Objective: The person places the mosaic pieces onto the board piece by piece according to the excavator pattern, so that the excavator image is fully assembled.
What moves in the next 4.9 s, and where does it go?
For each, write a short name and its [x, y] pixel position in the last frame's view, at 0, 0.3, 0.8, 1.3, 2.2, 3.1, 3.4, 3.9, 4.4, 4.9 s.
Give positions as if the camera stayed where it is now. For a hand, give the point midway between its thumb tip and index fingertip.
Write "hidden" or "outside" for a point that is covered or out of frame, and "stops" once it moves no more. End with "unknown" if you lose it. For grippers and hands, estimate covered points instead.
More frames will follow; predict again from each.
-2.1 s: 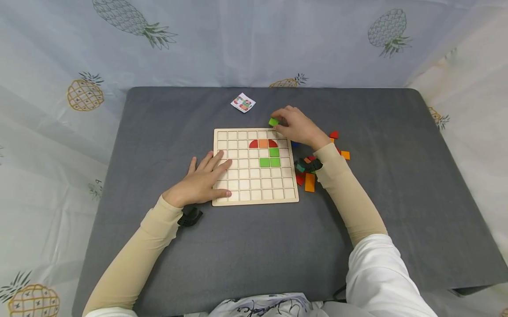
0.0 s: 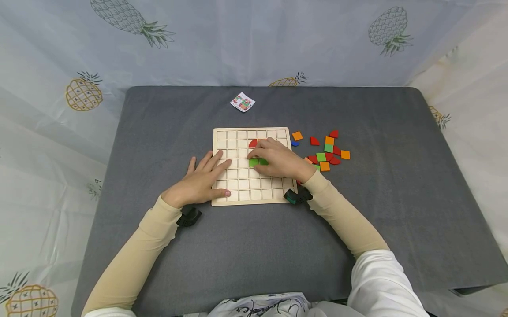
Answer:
green square tile: [321, 157] [321, 157] [321, 157] [321, 157] [321, 155] [283, 136] [264, 140] [254, 151] stops
right hand: [250, 164] [252, 163] [275, 147] [310, 142] [321, 155] [284, 134] [265, 137] [252, 148] stops

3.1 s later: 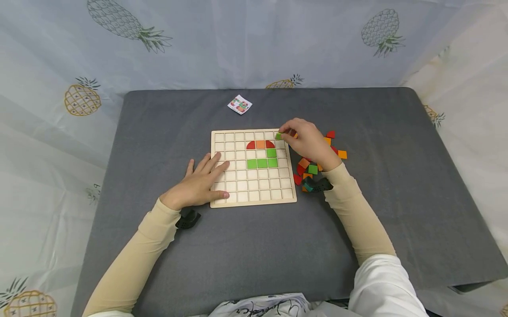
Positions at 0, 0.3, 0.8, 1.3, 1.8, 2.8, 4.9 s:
green square tile: [279, 137] [261, 141] [251, 152] stops
red quarter-circle tile: [311, 142] [311, 142] [311, 142] [311, 142] [311, 142] [310, 140] [262, 154]
right hand: [281, 135] [262, 139] [249, 150] [249, 150] [250, 150] [311, 144] [261, 152]

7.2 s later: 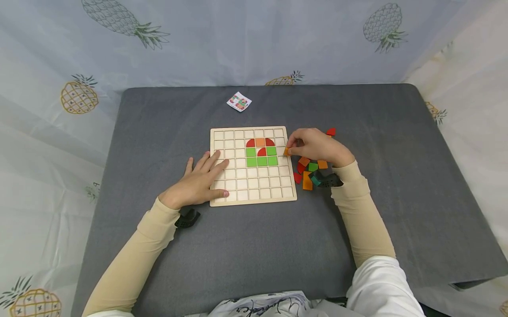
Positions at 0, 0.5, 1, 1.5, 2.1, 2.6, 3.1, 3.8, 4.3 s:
blue semicircle tile: hidden hidden hidden [292, 141] [293, 142] [285, 146] [284, 149] stops

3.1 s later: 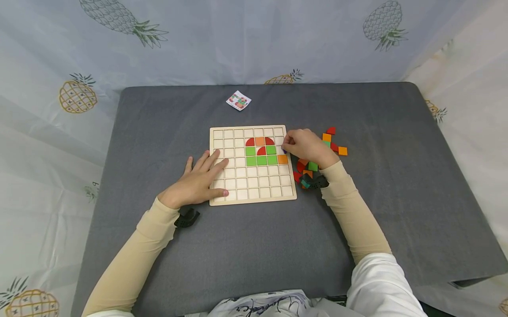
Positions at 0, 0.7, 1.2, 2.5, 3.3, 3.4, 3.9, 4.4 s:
right hand: [284, 147] [283, 147] [283, 147] [282, 150] [286, 145] [289, 140] [309, 133] [328, 139]

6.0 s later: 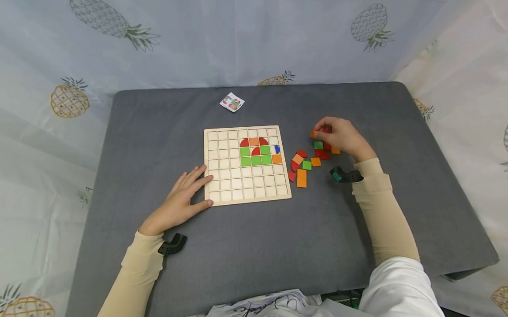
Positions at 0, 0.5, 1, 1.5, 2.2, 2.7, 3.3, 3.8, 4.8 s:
orange square tile: [313, 134] [279, 153] [268, 166] [268, 171] stops
orange square tile: [336, 151] [336, 151] [336, 151] [336, 151] [336, 151] [336, 151] [336, 151] [335, 148] [275, 153]
right hand: [315, 133] [283, 151] [268, 164] [267, 168] [267, 170] [302, 141] [334, 143] [336, 150] [273, 156]

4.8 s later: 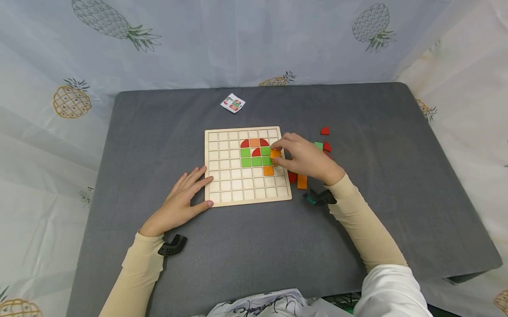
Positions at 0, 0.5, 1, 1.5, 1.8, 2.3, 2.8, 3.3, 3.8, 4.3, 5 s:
orange square tile: [275, 153] [261, 164] [257, 168] stops
orange square tile: [302, 177] [302, 177] [302, 177] [302, 177] [302, 177] [302, 177] [302, 177] [302, 175] [302, 177] [292, 166] [271, 179]
right hand: [273, 156] [258, 167] [255, 171] [256, 173] [255, 174] [266, 164] [294, 160] [302, 175] [303, 180] [291, 169] [270, 179]

